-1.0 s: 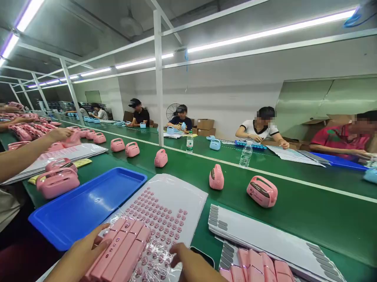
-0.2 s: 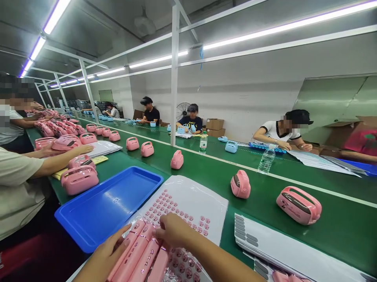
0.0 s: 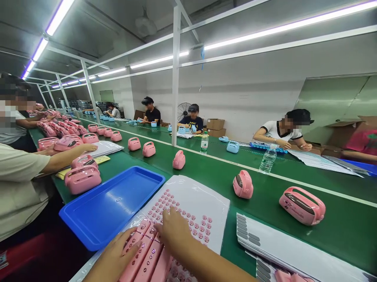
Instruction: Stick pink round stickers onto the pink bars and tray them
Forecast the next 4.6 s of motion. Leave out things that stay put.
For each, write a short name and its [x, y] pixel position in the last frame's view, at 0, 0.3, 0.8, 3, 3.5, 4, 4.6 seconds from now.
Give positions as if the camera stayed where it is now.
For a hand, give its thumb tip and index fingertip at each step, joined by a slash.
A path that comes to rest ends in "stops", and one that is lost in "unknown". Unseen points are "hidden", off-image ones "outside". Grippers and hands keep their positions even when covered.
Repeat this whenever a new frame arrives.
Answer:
bunch of pink bars: [154, 257] [155, 254] [152, 271] hidden hidden hidden hidden
small bunch of pink bars: [135, 246] [142, 242] [143, 245] hidden outside outside hidden
left hand: [137, 240]/[137, 228] [142, 245]/[137, 227] [141, 251]/[144, 227] unknown
right hand: [156, 229]/[163, 221] [161, 257]/[168, 226] [167, 265]/[164, 239] outside outside outside unknown

